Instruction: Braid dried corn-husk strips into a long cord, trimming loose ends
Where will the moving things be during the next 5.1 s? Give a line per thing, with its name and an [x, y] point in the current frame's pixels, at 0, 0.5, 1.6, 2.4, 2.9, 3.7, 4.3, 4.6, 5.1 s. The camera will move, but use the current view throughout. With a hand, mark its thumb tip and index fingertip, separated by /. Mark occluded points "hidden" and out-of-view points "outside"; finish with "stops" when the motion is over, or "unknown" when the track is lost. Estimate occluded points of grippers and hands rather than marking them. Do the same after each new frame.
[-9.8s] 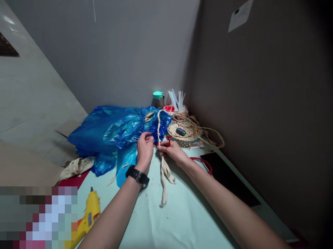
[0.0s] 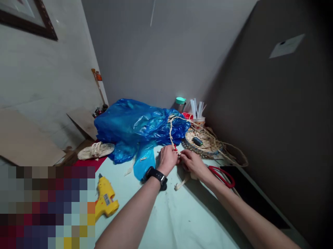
left hand: [175, 153]/[178, 155] [178, 152]/[177, 155] [182, 158]/[179, 160] [187, 159]/[182, 160] [186, 159]/[182, 159] [185, 159]/[182, 160] [179, 161]/[181, 163] [178, 159]/[179, 162] [185, 164]/[185, 169]
right hand: [181, 154]/[179, 159] [182, 156]/[180, 164] [182, 161]/[179, 169] [191, 165]/[188, 166] [192, 155]/[185, 156] [191, 164]/[189, 169] [180, 157]/[180, 165] [181, 158]/[182, 166] [183, 158]/[185, 163]

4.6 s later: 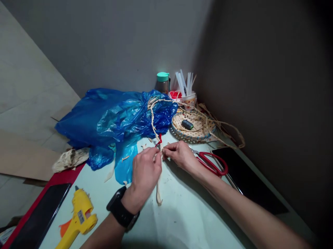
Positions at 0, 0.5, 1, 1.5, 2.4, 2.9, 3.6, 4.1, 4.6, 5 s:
braided corn-husk cord with red yarn: [157, 138] [159, 137] [162, 137] [165, 138] [161, 136] [160, 135] stops
bunch of dried corn-husk scraps: hidden hidden hidden hidden [208, 104] [202, 106] [203, 106] [240, 35] [228, 74] [196, 99]
left hand: [159, 154]/[162, 157] [167, 158]/[169, 163] [171, 152]/[167, 149] [171, 154]/[163, 152] [168, 151]/[163, 159] stops
right hand: [164, 151]/[166, 159] [164, 152]/[168, 157] [166, 151]/[161, 158] [171, 160]/[166, 152] [204, 110]/[206, 108] [201, 113]/[202, 109] [204, 107]/[205, 102] [239, 30]/[238, 39] [244, 66]/[228, 71] [198, 101]/[200, 97]

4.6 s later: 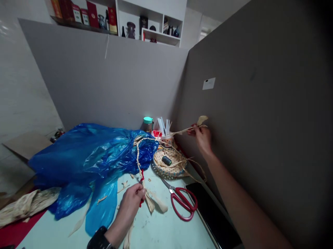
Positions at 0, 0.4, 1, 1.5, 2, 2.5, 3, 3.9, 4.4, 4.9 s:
blue plastic bag: [93, 159] [93, 159] [93, 159] [103, 157] [104, 157] [104, 156] [103, 153] [100, 154] [100, 154] [104, 153]
bunch of dried corn-husk scraps: [188, 129] [172, 140] [168, 147] [168, 144] stops
wide dried corn-husk strip: hidden hidden hidden hidden hidden [139, 140] [137, 136] [144, 128] [146, 132] [144, 133]
left hand: [147, 189]/[143, 197] [147, 189]/[143, 197] [147, 191]/[145, 196] [145, 191]/[145, 196] [143, 190]/[146, 193] [141, 175]/[141, 174] [124, 142]/[125, 140] [126, 135]/[128, 130] [121, 145]/[123, 140] [125, 132]/[126, 133]
right hand: [196, 126]/[189, 126] [174, 141]/[175, 138] [171, 136]/[170, 136] [135, 150]/[132, 153] [141, 140]/[142, 137] [143, 137]/[143, 139] [142, 135]/[140, 136] [162, 124]/[161, 130] [159, 126]/[159, 129] [151, 129]/[150, 133]

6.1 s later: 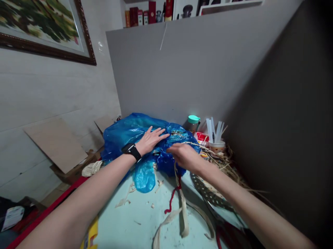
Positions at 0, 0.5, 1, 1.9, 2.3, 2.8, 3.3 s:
blue plastic bag: [148, 145] [148, 141] [147, 140] [148, 139] [146, 139] [145, 139] [143, 141]
thin dried corn-husk strip: hidden hidden hidden [164, 141] [165, 143] [166, 146] [181, 146]
left hand: [155, 140]/[170, 135] [150, 138]/[163, 131] [149, 139]/[156, 136] [147, 135]/[155, 129] [157, 151]/[160, 147] [164, 150]/[161, 147] [160, 149]/[160, 147]
right hand: [174, 152]/[167, 152] [158, 148]/[158, 143] unknown

